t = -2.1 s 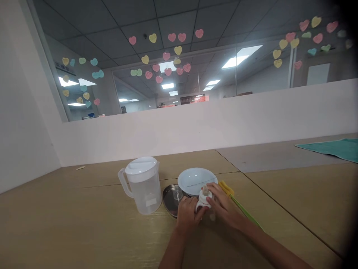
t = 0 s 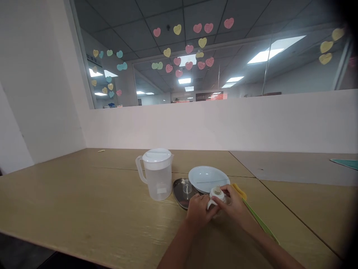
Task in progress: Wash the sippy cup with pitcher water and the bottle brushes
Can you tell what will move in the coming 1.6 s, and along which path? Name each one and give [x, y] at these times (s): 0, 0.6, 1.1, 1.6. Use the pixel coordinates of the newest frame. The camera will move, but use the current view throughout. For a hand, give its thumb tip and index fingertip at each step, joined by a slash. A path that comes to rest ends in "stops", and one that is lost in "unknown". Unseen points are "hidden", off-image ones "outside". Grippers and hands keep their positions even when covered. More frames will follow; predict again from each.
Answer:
left hand: [220, 207]/[212, 205] [216, 207]/[210, 193] [220, 209]/[210, 191] [194, 188]/[191, 178]

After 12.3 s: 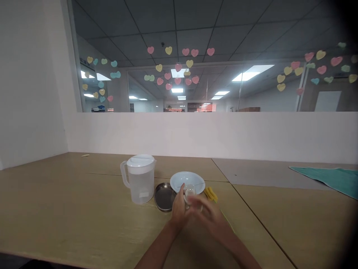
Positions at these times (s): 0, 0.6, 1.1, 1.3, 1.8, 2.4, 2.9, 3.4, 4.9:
clear dome cap: [190, 192] [192, 192] [192, 191] [193, 191] [196, 189] [202, 186] [196, 186] [194, 185] hidden
left hand: [194, 203]/[184, 184] [194, 204]/[189, 188] [194, 204]/[188, 188] [195, 206]/[189, 189] [196, 205]/[192, 192] [195, 204]/[190, 190] [191, 203]/[187, 190] [190, 202]/[186, 189] [192, 203]/[184, 188]

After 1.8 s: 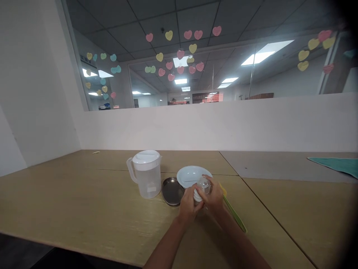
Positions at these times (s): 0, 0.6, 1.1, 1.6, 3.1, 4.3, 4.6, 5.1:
white spout lid with straw: [199, 193] [199, 191] [195, 191] [194, 191] [196, 187] [218, 175] [217, 179] [213, 180]
clear dome cap: [204, 185] [210, 181] [204, 181] [202, 180] hidden [189, 182] stops
left hand: [204, 200]/[199, 187] [203, 200]/[198, 185] [199, 199]/[194, 185] [198, 198]/[193, 185] [200, 198]/[191, 183] [199, 196]/[193, 184] stops
right hand: [199, 186]/[205, 177] [204, 181]/[210, 173] [205, 185]/[202, 175] [205, 181]/[207, 171] [204, 185]/[203, 175] [217, 175]/[218, 176] [213, 179]/[218, 178] [209, 182]/[211, 175]

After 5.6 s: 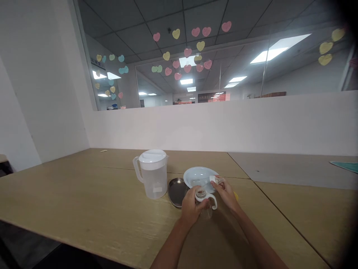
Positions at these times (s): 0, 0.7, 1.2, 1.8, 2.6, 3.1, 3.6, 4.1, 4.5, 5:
white spout lid with straw: [214, 180] [215, 182] [214, 183] [214, 185] [205, 188] stops
translucent pitcher with white lid: [154, 174] [154, 174] [154, 174] [154, 174] [154, 172] [161, 170] [169, 170] [181, 177] [169, 168] [155, 170]
left hand: [208, 198]/[203, 188] [207, 198]/[202, 188] [207, 201]/[198, 183] [215, 211]/[199, 183] [165, 179]/[142, 181] [166, 181]/[148, 173] [171, 183]/[157, 172] [175, 187]/[164, 175] [172, 182]/[153, 173] [165, 180]/[143, 177]
right hand: [213, 182]/[214, 177] [212, 184]/[217, 183] [214, 186]/[214, 173] [212, 186]/[213, 177] [213, 190]/[213, 197] stops

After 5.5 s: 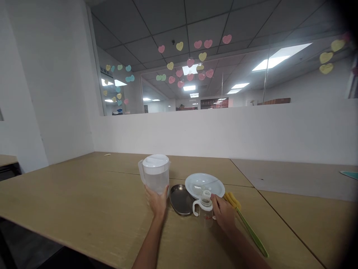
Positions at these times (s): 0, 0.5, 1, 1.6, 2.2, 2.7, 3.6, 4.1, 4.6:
clear dome cap: [197, 190] [197, 190] [197, 190] [193, 187] [188, 185] [182, 183] [187, 184] [178, 179] [177, 183]
yellow sponge brush with green handle: [243, 219] [243, 216] [247, 204] [234, 194] [226, 189] [217, 195] [218, 192] [224, 188] [229, 192]
left hand: [166, 185]/[145, 183] [175, 179]/[170, 171] [185, 180]/[185, 173] [201, 189]/[200, 188] [191, 185]/[190, 179] [190, 183]/[181, 176] [194, 185]/[186, 177] [182, 179]/[174, 174] [180, 186]/[174, 177]
right hand: [213, 196]/[212, 204] [239, 206]/[244, 214] [244, 203]/[241, 200] [230, 193]/[228, 192] [225, 194]/[217, 184] [219, 197]/[209, 189] [224, 198]/[212, 186] [227, 195]/[219, 185] [231, 196]/[225, 191]

